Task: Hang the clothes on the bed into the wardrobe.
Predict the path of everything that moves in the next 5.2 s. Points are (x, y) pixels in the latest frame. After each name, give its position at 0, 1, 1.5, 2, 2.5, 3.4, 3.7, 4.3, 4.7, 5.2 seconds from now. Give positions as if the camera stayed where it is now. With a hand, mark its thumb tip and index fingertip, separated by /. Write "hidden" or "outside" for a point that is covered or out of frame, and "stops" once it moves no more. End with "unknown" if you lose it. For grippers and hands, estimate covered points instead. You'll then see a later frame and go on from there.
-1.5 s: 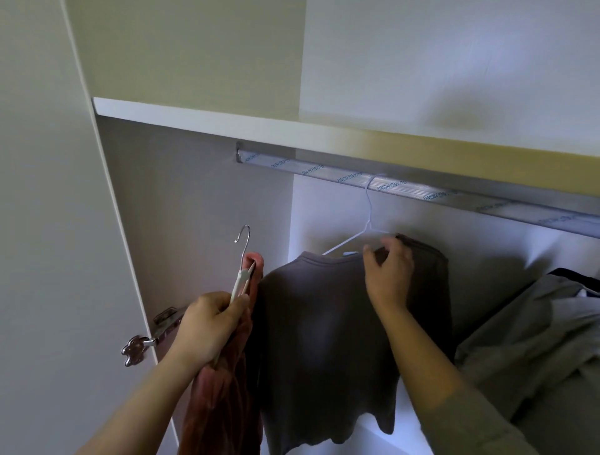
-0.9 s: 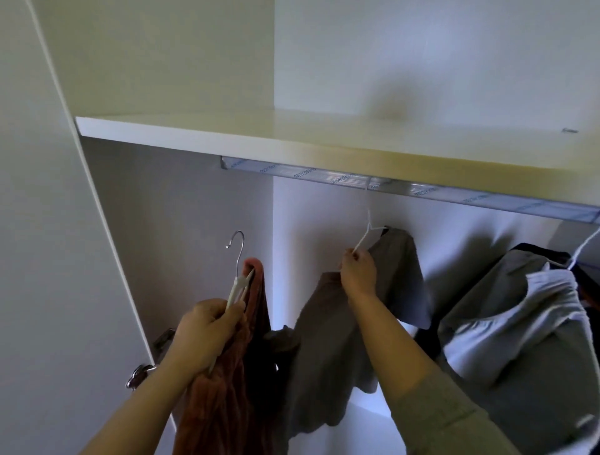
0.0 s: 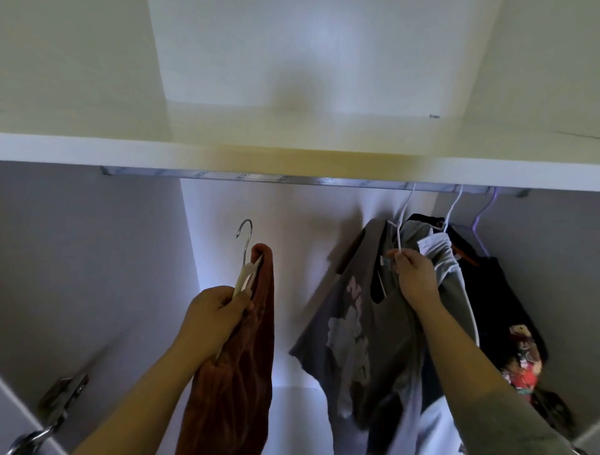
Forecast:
dark gray T-shirt on white hanger: (366, 338) (427, 378) stops
rust-red fleece pants on hanger: (234, 380) (267, 391) (262, 402) (323, 387) (360, 327) (374, 331) (376, 331) (389, 338) stops
left hand: (244, 285)/(238, 316) (292, 304)/(278, 326) (262, 312)/(249, 325) (271, 297)/(278, 285) (288, 279)/(288, 270) (284, 284)/(284, 277) (283, 288)/(282, 281) (260, 310)/(264, 296) (241, 365)/(248, 349) (249, 444)/(251, 423)
right hand: (399, 252)/(388, 253) (327, 301)/(324, 273) (295, 333)/(305, 349) (354, 312)/(353, 328) (379, 248)/(368, 246) (391, 246)/(385, 248) (401, 254)/(401, 256) (362, 315)/(353, 304) (336, 380)/(324, 367) (350, 405)/(336, 393)

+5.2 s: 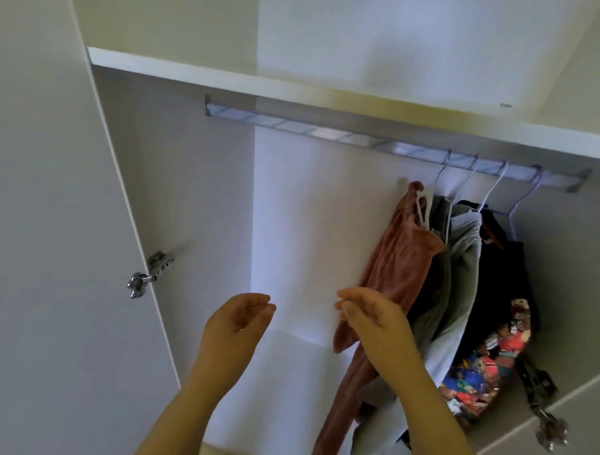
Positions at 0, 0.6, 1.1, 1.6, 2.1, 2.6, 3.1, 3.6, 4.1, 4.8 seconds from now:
left hand: (269, 310)/(272, 298) outside unknown
right hand: (346, 304)/(337, 293) (144, 372)/(128, 368) unknown

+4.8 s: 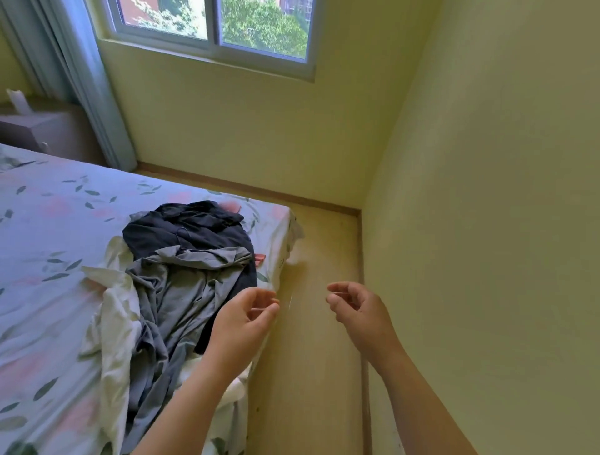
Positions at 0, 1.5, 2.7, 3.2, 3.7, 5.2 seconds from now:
gray collared shirt on purple hanger: (178, 310) (178, 310) (178, 310) (180, 304) (185, 306) (168, 282)
black jacket on gold hanger: (187, 230) (187, 230) (187, 230) (187, 230) (187, 230) (203, 221)
left hand: (278, 304)/(279, 295) (230, 167)/(229, 165) (208, 202)/(206, 206) (204, 223)/(197, 232) (202, 231)/(200, 234) (178, 210)/(180, 211)
right hand: (329, 295)/(327, 287) (255, 149)/(252, 149) (224, 170)/(221, 172) (211, 187)/(207, 187) (212, 198)/(208, 199) (192, 206)/(195, 201)

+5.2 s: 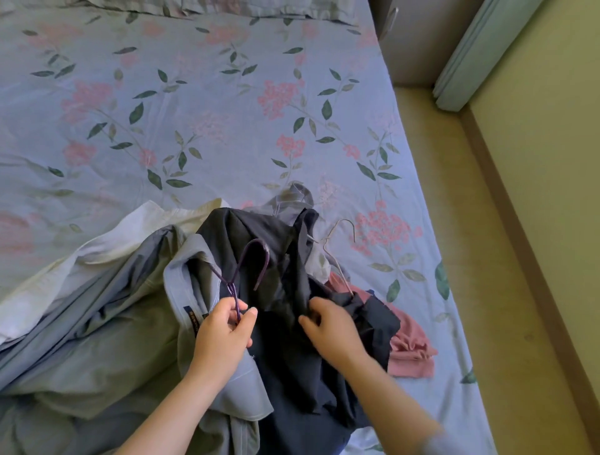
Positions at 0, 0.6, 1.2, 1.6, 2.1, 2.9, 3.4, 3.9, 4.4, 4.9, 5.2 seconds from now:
gray collared shirt on purple hanger: (117, 356) (136, 346) (146, 339) (155, 330) (112, 375) hidden hidden hidden hidden hidden hidden
black jacket on gold hanger: (300, 342) (307, 346) (323, 346) (317, 338) (309, 362) hidden hidden hidden hidden hidden hidden
left hand: (251, 308)/(248, 314) (277, 311)/(261, 307) (291, 300)/(267, 303) (292, 295)/(268, 295) (239, 296)/(241, 309) unknown
right hand: (302, 317)/(316, 323) (333, 324)/(326, 317) (370, 290)/(371, 300) (341, 269)/(339, 283) (325, 284)/(332, 307) unknown

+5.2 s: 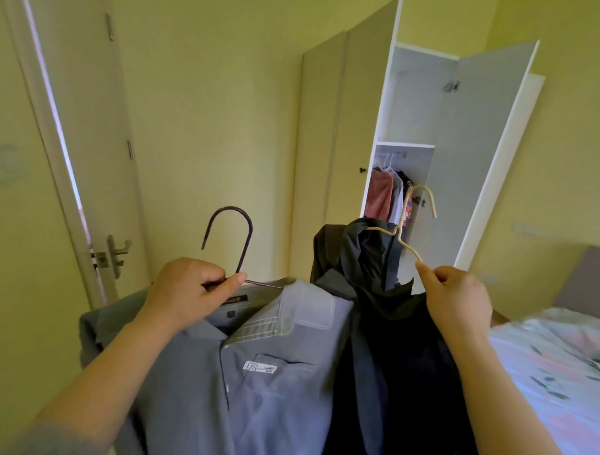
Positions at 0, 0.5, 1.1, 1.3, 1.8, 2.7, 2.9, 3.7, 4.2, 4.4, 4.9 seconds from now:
gray collared shirt on purple hanger: (234, 385) (214, 306) (223, 265) (234, 251) (242, 229) (285, 229) (297, 227) (341, 229) (370, 234) (378, 229) (398, 226)
black jacket on gold hanger: (398, 356) (312, 279) (287, 255) (288, 242) (288, 223) (325, 235) (337, 235) (375, 237) (404, 236) (411, 229) (430, 225)
left hand: (242, 276)/(203, 298) (239, 238)/(213, 250) (243, 222)/(229, 231) (250, 218)/(235, 223) (258, 201)/(250, 210) (313, 208)/(302, 211) (325, 208)/(315, 210) (370, 213)/(365, 216) (396, 217)/(388, 219) (402, 213)/(392, 213) (413, 209)/(405, 210)
right hand: (423, 258)/(438, 296) (330, 233)/(341, 258) (300, 228)/(303, 247) (302, 220)/(303, 236) (304, 206)/(301, 220) (342, 219)/(339, 234) (354, 220)/(350, 236) (392, 223)/(385, 238) (421, 222)/(417, 237) (429, 214)/(425, 228) (446, 212)/(443, 222)

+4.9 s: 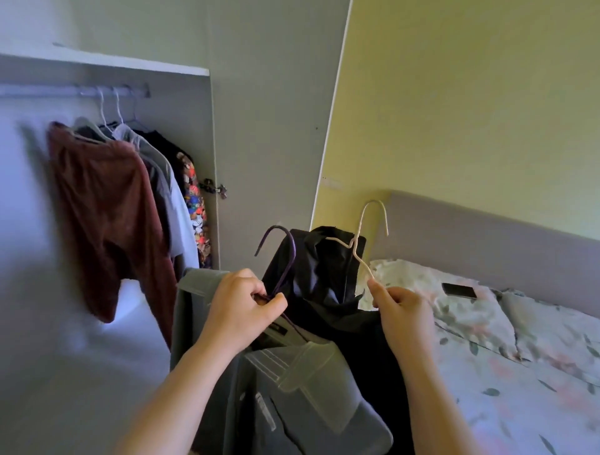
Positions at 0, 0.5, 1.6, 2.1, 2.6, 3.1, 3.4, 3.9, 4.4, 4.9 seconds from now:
gray collared shirt on purple hanger: (277, 399) (259, 312) (184, 244) (126, 238) (82, 228) (79, 195) (76, 185) (70, 176) (70, 195) (73, 191)
black jacket on gold hanger: (352, 333) (297, 260) (206, 211) (163, 208) (144, 207) (137, 192) (130, 187) (131, 185) (128, 188) (132, 193)
left hand: (284, 297)/(264, 311) (243, 246)/(228, 258) (141, 207)/(135, 211) (80, 188)/(65, 193) (57, 168)/(35, 169) (41, 129)/(15, 131) (30, 117)/(11, 126) (23, 97)/(13, 107) (20, 120)/(24, 128) (67, 144)/(59, 134)
right hand: (374, 281)/(382, 314) (304, 221)/(315, 243) (192, 179)/(212, 193) (149, 177)/(169, 189) (127, 172)/(146, 187) (115, 163)/(127, 179) (103, 154)/(119, 168) (101, 149)/(115, 163) (104, 151)/(119, 165) (128, 159)/(142, 171)

